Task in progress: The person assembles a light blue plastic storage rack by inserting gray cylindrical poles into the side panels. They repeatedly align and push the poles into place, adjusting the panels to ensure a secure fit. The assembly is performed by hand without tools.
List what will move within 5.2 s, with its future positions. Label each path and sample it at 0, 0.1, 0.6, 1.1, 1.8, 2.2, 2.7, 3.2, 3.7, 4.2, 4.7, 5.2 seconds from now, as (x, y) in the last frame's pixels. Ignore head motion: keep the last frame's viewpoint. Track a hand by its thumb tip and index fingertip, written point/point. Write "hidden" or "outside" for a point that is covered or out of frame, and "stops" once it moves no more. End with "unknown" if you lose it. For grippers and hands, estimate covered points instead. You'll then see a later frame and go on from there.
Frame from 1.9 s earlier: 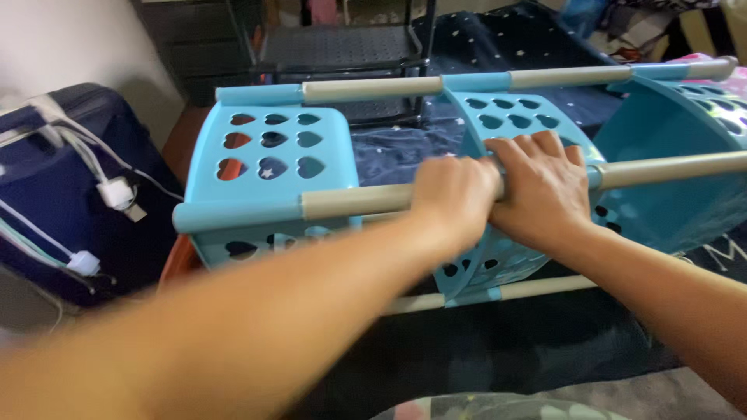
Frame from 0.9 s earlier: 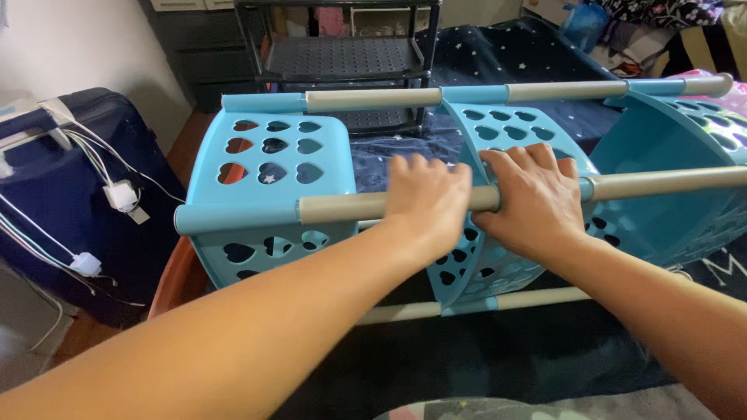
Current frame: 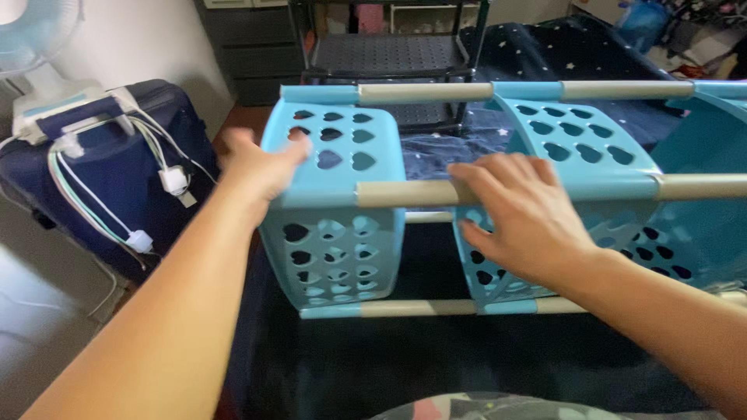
light blue plastic storage rack: (560, 204) (558, 202) (549, 201) (545, 199) (554, 199) (547, 202) stops
left hand: (302, 136)/(237, 127) (307, 157)/(299, 167) (308, 156)/(291, 167) (308, 158)/(287, 168) (311, 156)/(287, 168) (310, 156)/(290, 171) (312, 156)/(285, 168) (312, 160)/(285, 171) (310, 157)/(290, 171) (312, 159)/(287, 173) stops
right hand: (465, 228)/(457, 172) (450, 221)/(450, 182) (439, 214)/(463, 202) (451, 213)/(460, 199) (443, 210)/(445, 193) (442, 208)/(444, 200) (449, 211)/(441, 182) (456, 219)/(469, 215) (437, 214)/(443, 191) (450, 235)/(450, 228) (422, 208)/(418, 187) (432, 234)/(427, 226)

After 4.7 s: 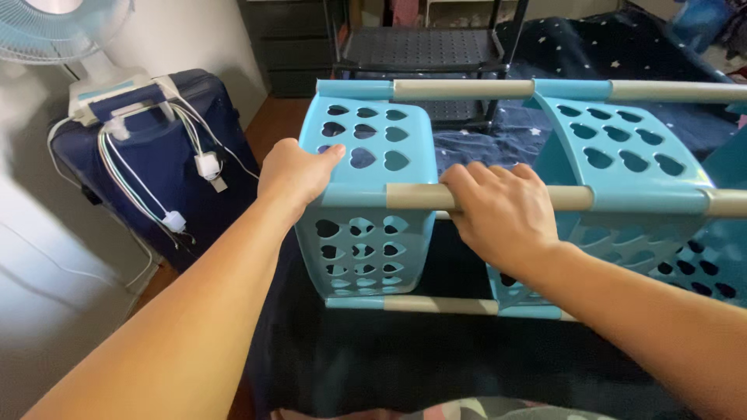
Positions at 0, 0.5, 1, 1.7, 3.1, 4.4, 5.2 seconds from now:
right hand: (452, 206)/(449, 184) (461, 233)/(455, 225) (476, 211)/(491, 201) (477, 243)/(481, 233) (463, 229)/(494, 223) (464, 229)/(473, 220) (472, 238)/(492, 224)

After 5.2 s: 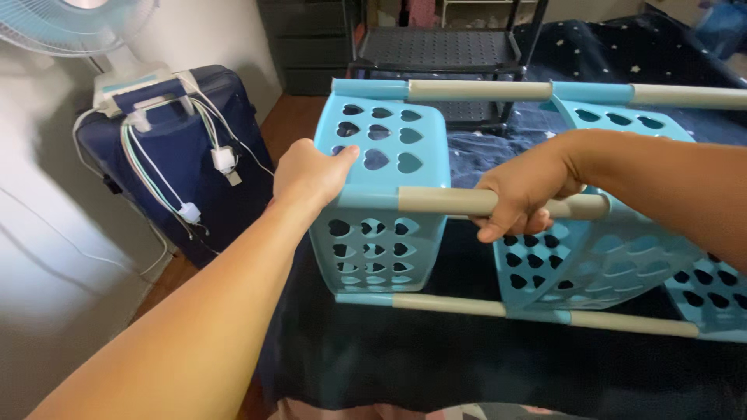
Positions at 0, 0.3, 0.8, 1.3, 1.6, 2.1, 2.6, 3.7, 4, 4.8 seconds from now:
left hand: (355, 150)/(326, 161) (355, 147)/(325, 161) (355, 149)/(329, 164) (359, 148)/(329, 160) (359, 148)/(328, 161) (357, 152)/(327, 164) (473, 214)/(486, 153) (492, 196)/(493, 176) (497, 202)/(494, 178) (501, 224)/(495, 215)
right hand: (482, 241)/(503, 227) (485, 207)/(475, 187) (478, 218)/(485, 211) (479, 209)/(472, 188) (484, 235)/(475, 179) (498, 230)/(489, 215) (482, 207)/(496, 197) (510, 237)/(516, 233) (513, 225)/(532, 221) (510, 248)/(522, 243)

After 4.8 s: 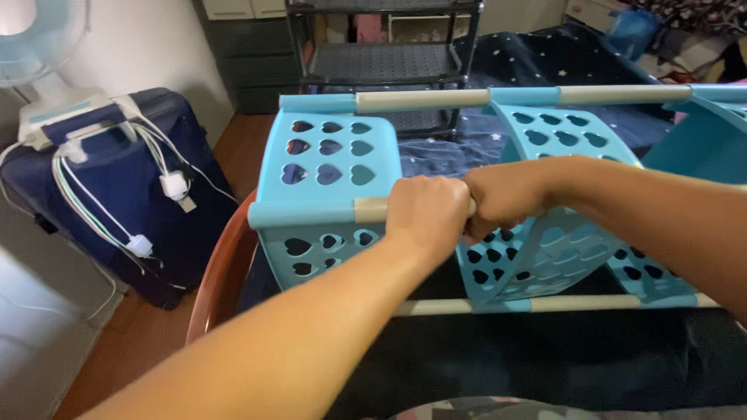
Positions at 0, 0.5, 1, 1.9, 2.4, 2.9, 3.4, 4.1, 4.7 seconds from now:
left hand: (459, 226)/(453, 218) (451, 232)/(449, 223) (437, 223)/(435, 186) (246, 122)/(308, 148) (265, 128)/(305, 157) (273, 128)/(304, 148) (271, 132)/(253, 140) (275, 133)/(254, 141) (269, 131)/(259, 146)
right hand: (468, 249)/(479, 243) (478, 220)/(484, 198) (470, 240)/(475, 229) (461, 221)/(467, 216) (424, 220)/(437, 188) (416, 223)/(438, 207) (414, 209)/(419, 183) (409, 233)/(427, 217) (421, 209)/(416, 189)

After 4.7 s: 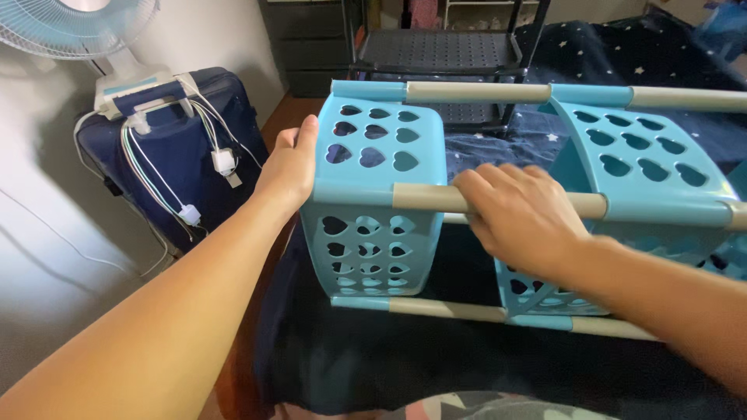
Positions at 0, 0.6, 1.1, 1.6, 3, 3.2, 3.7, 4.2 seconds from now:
light blue plastic storage rack: (603, 213) (596, 209) (599, 215) (602, 214) (628, 207) (634, 140) (589, 192) (569, 229)
gray cylindrical pole: (500, 202) (498, 197) (498, 200) (502, 200) (515, 232) (494, 216) (459, 279) (437, 332)
gray cylindrical pole: (477, 92) (477, 92) (477, 92) (477, 92) (499, 78) (522, 11) (482, 106) (462, 211)
left hand: (312, 119)/(302, 133) (316, 120)/(306, 137) (315, 123)/(311, 151) (320, 123)/(306, 153) (347, 124)/(346, 157) (315, 86)/(325, 118) (313, 206)/(313, 202) (392, 240)/(377, 173)
right hand: (462, 211)/(458, 189) (450, 214)/(472, 199) (456, 241)/(461, 229) (508, 215)/(528, 207) (695, 146)/(686, 199) (718, 113)/(726, 146) (642, 195)/(696, 182) (627, 275)/(654, 263)

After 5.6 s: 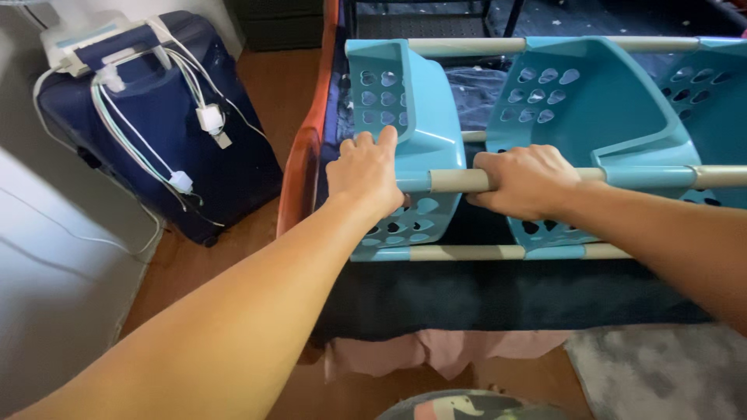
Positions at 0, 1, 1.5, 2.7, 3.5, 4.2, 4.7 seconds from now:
gray cylindrical pole: (517, 178) (516, 183) (515, 184) (508, 183) stops
left hand: (408, 208)/(387, 139) (404, 211)/(383, 142) (407, 210)/(383, 144) (480, 179)/(479, 175) (480, 191)/(479, 193) (491, 210)/(487, 200) (485, 209)/(481, 196)
right hand: (471, 201)/(486, 182) (479, 216)/(481, 204) (487, 202)/(506, 188) (500, 194)/(501, 186) (503, 201)/(510, 187) (503, 226)/(524, 212) (508, 207)/(518, 182)

